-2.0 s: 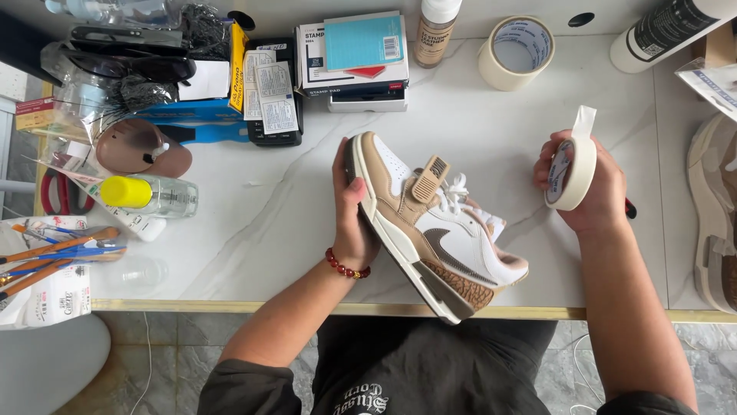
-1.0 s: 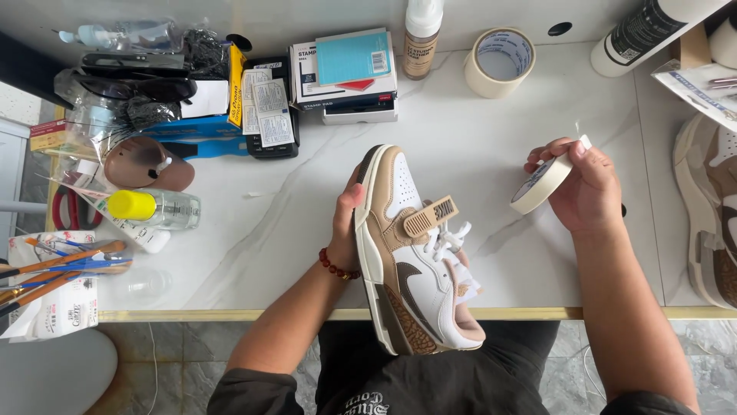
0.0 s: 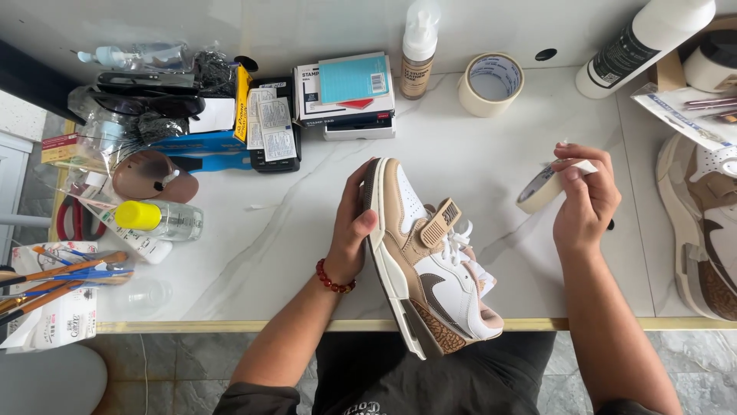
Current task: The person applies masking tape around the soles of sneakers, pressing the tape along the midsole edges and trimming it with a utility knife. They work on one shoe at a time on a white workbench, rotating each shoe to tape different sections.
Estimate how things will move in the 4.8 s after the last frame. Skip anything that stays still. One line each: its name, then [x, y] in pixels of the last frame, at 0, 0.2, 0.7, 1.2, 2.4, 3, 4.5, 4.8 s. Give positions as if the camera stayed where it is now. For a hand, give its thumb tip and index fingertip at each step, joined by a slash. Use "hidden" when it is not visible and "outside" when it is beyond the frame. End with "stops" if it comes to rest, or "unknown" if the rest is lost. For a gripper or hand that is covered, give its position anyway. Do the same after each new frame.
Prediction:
white and tan sneaker: [426, 263] [406, 274] [410, 290] [420, 302] [417, 310] stops
narrow masking tape roll: [544, 188] [546, 210] [521, 210] [510, 223] [461, 204] [484, 183] [483, 189] [490, 198]
left hand: [369, 215]/[373, 165] [367, 206]/[377, 170] [395, 212]/[406, 185] [426, 221]/[421, 190] [396, 183]/[395, 186] [393, 191]/[388, 194] [430, 201]/[426, 199] [435, 204]/[431, 189]
right hand: [570, 171]/[557, 169] [568, 175]/[557, 172] [537, 163]/[521, 170] [506, 172]/[492, 180] [509, 219]/[447, 205] [512, 200]/[504, 201] [480, 197]/[455, 184] [460, 202]/[464, 201]

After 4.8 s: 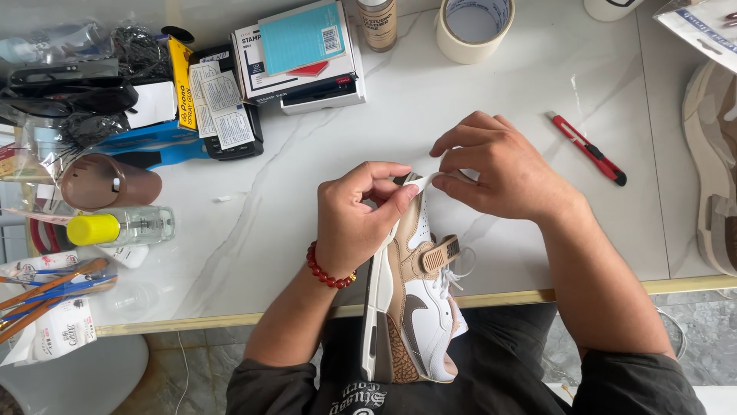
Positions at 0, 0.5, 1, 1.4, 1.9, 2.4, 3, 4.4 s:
white and tan sneaker: [409, 286] [407, 285] [409, 287] [406, 310] [431, 325] [435, 345] stops
narrow masking tape roll: [476, 171] [490, 190] [491, 195] [486, 207] hidden hidden hidden hidden
left hand: [411, 186]/[405, 169] [403, 175]/[402, 156] [402, 196]/[415, 175] [388, 254]/[412, 212] [400, 269]/[415, 243] [419, 292]/[424, 281] [421, 322]/[426, 313] [420, 341]/[422, 328]
right hand: [442, 179]/[447, 177] [476, 158]/[470, 166] [481, 160]/[472, 159] [483, 173]/[480, 175] [474, 318]/[474, 309] [447, 346]/[437, 331] [440, 360]/[441, 352] [459, 360]/[462, 350]

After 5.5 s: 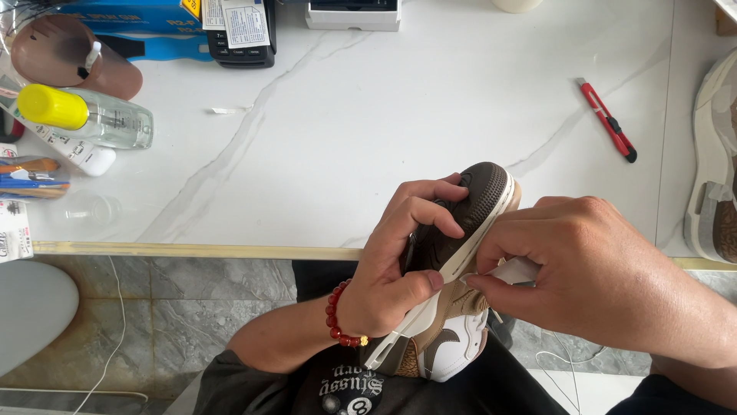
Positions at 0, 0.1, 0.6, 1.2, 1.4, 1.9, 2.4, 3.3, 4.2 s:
white and tan sneaker: [447, 282] [447, 283] [446, 279] [449, 272] stops
left hand: [430, 283]/[450, 245] [432, 281]/[450, 243] [445, 271]/[451, 239] [448, 288]/[453, 235] [448, 286]/[452, 236] [445, 295]/[457, 241] [427, 294]/[451, 240] [448, 298]/[454, 246] [427, 297]/[450, 247]
right hand: [481, 284]/[495, 281] [484, 288]/[492, 281] [468, 292]/[478, 288] [476, 294]/[479, 283] [477, 294]/[482, 286] [472, 304]/[497, 305] [473, 306]/[487, 316] [470, 306]/[480, 317] [469, 307]/[479, 312]

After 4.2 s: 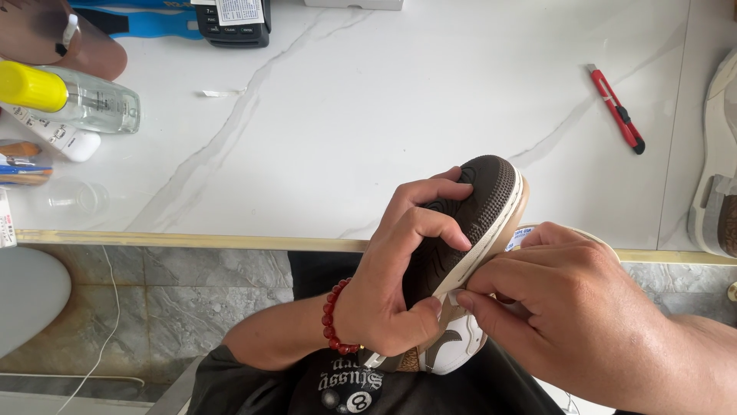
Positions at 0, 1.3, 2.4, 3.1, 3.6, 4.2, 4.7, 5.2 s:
narrow masking tape roll: [553, 240] hidden hidden [541, 216] [548, 218] [555, 216] hidden hidden
left hand: [429, 298]/[453, 248] [440, 274]/[447, 225] [438, 282]/[460, 227] [449, 282]/[473, 218] [445, 285]/[472, 219] [446, 284]/[474, 217] [438, 292]/[476, 226] [458, 297]/[479, 228]
right hand: [471, 308]/[481, 314] [478, 263]/[485, 251] [479, 284]/[493, 281] [482, 286]/[489, 277] [478, 289]/[498, 281] [481, 280]/[496, 272] [485, 284]/[511, 277] [483, 292]/[506, 283]

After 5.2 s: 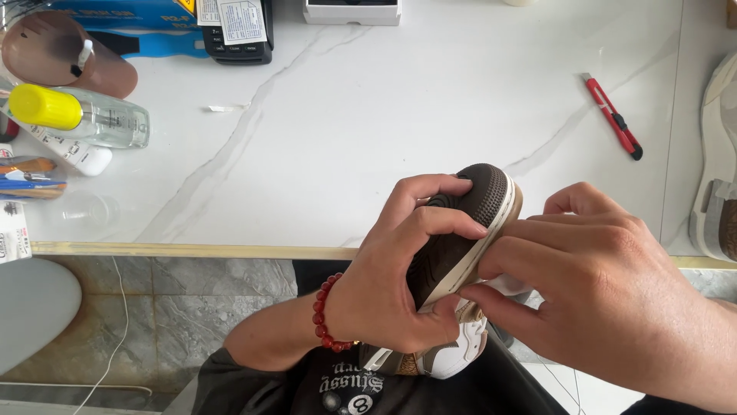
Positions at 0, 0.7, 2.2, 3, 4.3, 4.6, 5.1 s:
white and tan sneaker: [451, 277] [451, 274] [442, 274] [436, 265] [447, 268] stops
left hand: [453, 303]/[471, 236] [450, 309]/[471, 233] [435, 289]/[457, 220] [432, 263]/[452, 199] [437, 283]/[460, 200] [433, 283]/[459, 200] [441, 289]/[463, 202]
right hand: [478, 298]/[501, 289] [474, 297]/[500, 275] [488, 311]/[498, 289] [469, 246]/[472, 237] [487, 268]/[488, 267] [485, 278]/[495, 273] [481, 284]/[485, 277]

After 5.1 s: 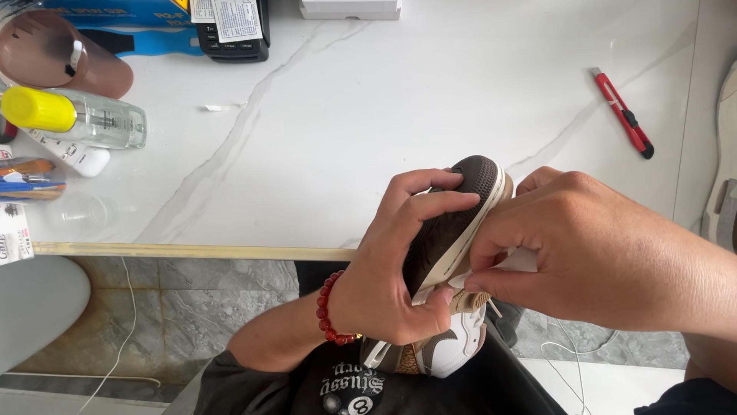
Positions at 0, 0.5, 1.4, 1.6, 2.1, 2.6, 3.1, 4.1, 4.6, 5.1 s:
white and tan sneaker: [446, 272] [446, 271] [445, 272] [445, 271] [442, 270] [446, 269] [448, 272] [442, 268] [438, 273] [399, 242]
left hand: [440, 292]/[461, 206] [444, 292]/[462, 208] [439, 295]/[460, 210] [439, 293]/[460, 211] [439, 295]/[461, 213] [440, 297]/[458, 215] [448, 306]/[461, 221] [439, 295]/[454, 212] [432, 298]/[444, 224] [415, 224]/[452, 158]
right hand: [481, 288]/[485, 281] [478, 293]/[488, 285] [479, 293]/[484, 286] [480, 296]/[480, 288] [474, 294]/[494, 279] [480, 284]/[501, 259] [479, 292]/[500, 271] [468, 290]/[488, 261] [470, 281]/[492, 231] [458, 218]/[474, 170]

